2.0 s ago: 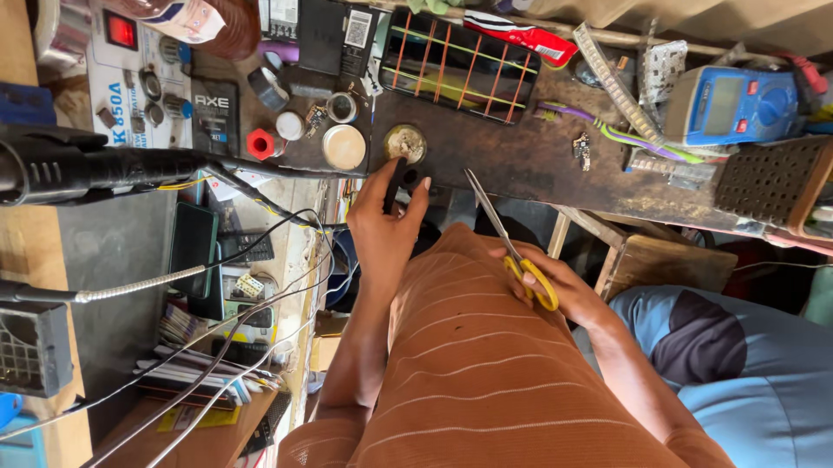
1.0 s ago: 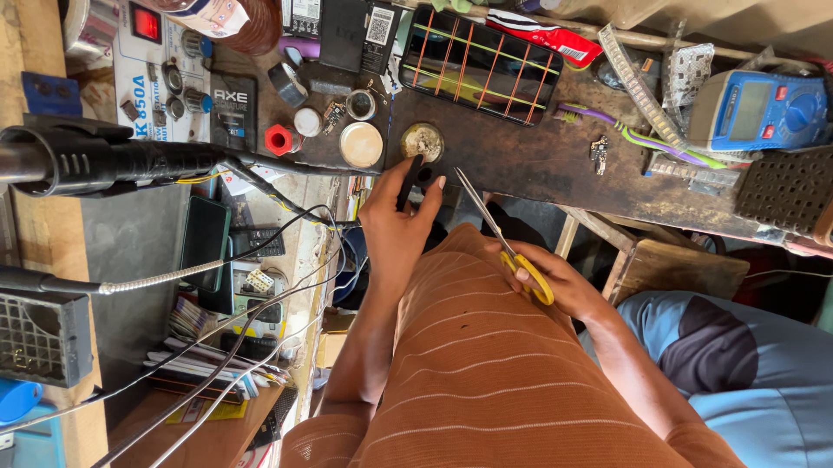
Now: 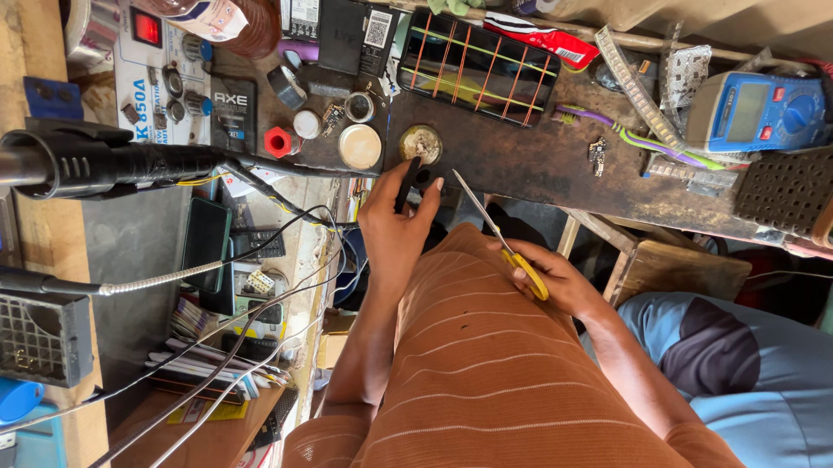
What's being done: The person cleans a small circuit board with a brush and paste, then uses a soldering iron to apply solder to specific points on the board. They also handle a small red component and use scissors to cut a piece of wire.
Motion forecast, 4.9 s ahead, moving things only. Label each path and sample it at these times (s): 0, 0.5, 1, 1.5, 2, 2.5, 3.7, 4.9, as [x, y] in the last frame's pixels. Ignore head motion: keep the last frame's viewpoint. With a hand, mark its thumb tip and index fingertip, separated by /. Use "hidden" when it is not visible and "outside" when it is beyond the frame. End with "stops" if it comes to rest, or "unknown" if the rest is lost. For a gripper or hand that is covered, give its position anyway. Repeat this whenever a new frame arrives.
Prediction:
yellow-handled scissors: [504, 243] [521, 260] [549, 74] [545, 54] [535, 68] stops
small spool of red wire: [423, 178] [387, 199] [401, 212] [410, 217] [420, 228] [440, 235] [450, 243] [464, 234]
black tweezers: [406, 185] [353, 209] [366, 218] [369, 230] [376, 245] [386, 247] [390, 240] [413, 234]
left hand: [435, 182]/[416, 161] [395, 203]/[377, 180] [408, 216]/[391, 189] [418, 223]/[401, 194] [431, 241]/[411, 201] [448, 248]/[427, 212] [439, 241]/[439, 224] [452, 239]/[446, 221]
right hand: [512, 274]/[494, 247] [537, 289]/[524, 242] [581, 113]/[580, 62] [580, 94]/[591, 66] [517, 188]/[522, 173] [460, 239]/[467, 225] [474, 242]/[470, 227] [482, 234]/[493, 223]

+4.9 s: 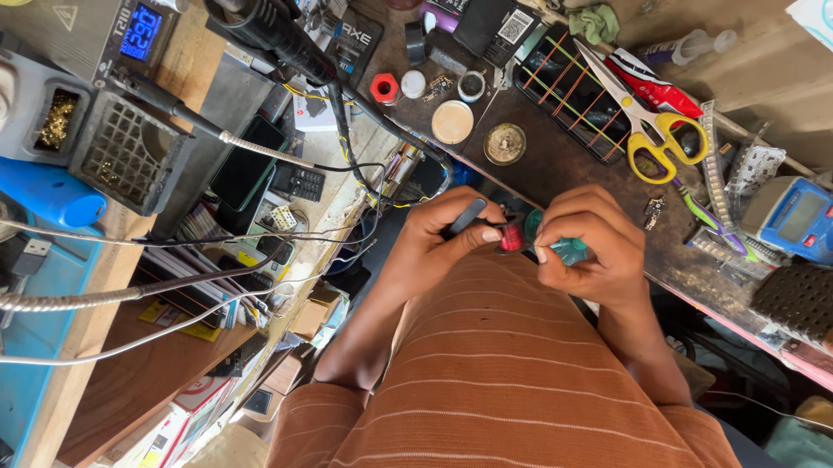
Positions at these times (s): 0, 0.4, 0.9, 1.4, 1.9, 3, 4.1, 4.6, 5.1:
small spool of red wire: [512, 237] [513, 233] [500, 218] [497, 203] [512, 194] [497, 199] [480, 181] [485, 197] [460, 191]
black tweezers: [463, 220] [474, 221] [460, 192] [465, 196] [457, 195] [439, 204] [436, 181] [454, 204] [547, 229]
left hand: [499, 236]/[499, 218] [505, 233]/[500, 214] [485, 205]/[491, 206] [477, 194]/[487, 201] [502, 210]/[484, 203] [502, 229]/[483, 191] [476, 200]/[473, 163] [483, 221]/[479, 178] [467, 223]/[445, 178]
right hand: [530, 242]/[545, 234] [536, 244]/[549, 235] [528, 222]/[546, 210] [511, 222]/[526, 209] [529, 220]/[545, 194] [515, 220]/[540, 206] [476, 255]/[481, 223] [478, 247]/[478, 216] [518, 257]/[525, 224]

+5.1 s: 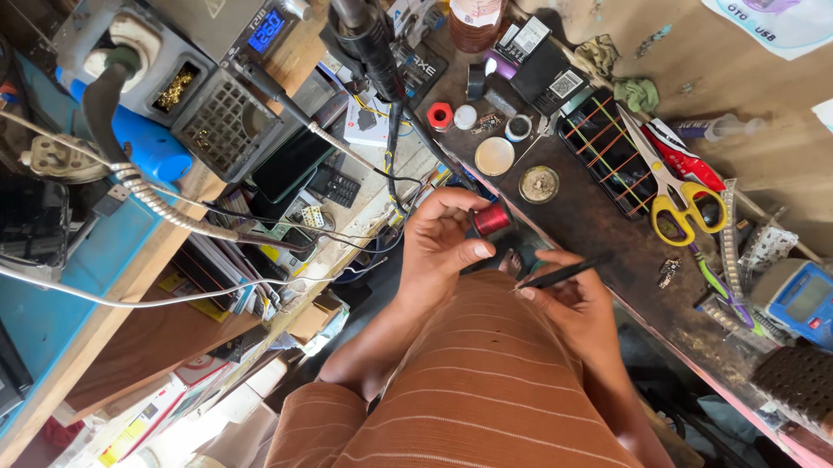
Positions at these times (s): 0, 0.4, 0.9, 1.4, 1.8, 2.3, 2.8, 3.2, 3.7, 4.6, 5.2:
small spool of red wire: [491, 218] [507, 238] [522, 244] [528, 245] [525, 238] [528, 246] [529, 246] [530, 248] [529, 242] [531, 242] [522, 236]
black tweezers: [561, 273] [634, 327] [639, 341] [633, 327] [644, 323] [656, 344] [631, 345] [640, 344] [634, 342] [622, 356] [628, 354]
left hand: [492, 249]/[479, 204] [490, 255]/[496, 224] [511, 267]/[504, 235] [520, 270]/[510, 232] [518, 263]/[510, 228] [520, 272]/[515, 234] [520, 269]/[518, 236] [520, 269]/[518, 236] [517, 261]/[515, 232] [518, 262]/[520, 232] [508, 247]/[514, 225]
right hand: [529, 295]/[540, 265] [562, 316]/[596, 293] [560, 321]/[612, 301] [563, 308]/[607, 292] [576, 320]/[612, 294] [575, 320]/[624, 302] [550, 311]/[600, 298] [558, 307]/[607, 301] [560, 310]/[606, 300] [547, 310]/[593, 306] [551, 313]/[595, 307]

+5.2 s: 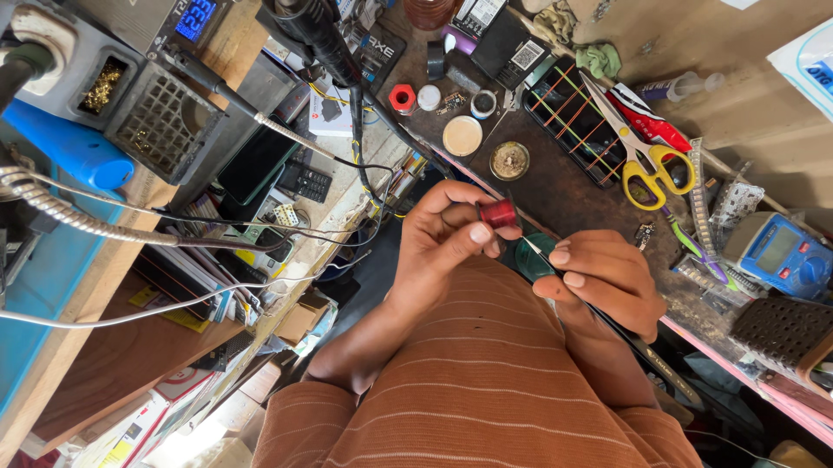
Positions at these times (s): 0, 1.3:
small spool of red wire: [497, 213] [461, 193]
black tweezers: [609, 320] [662, 290]
left hand: [484, 226]/[489, 203] [439, 190]/[458, 179]
right hand: [532, 287]/[574, 277] [618, 317]/[622, 289]

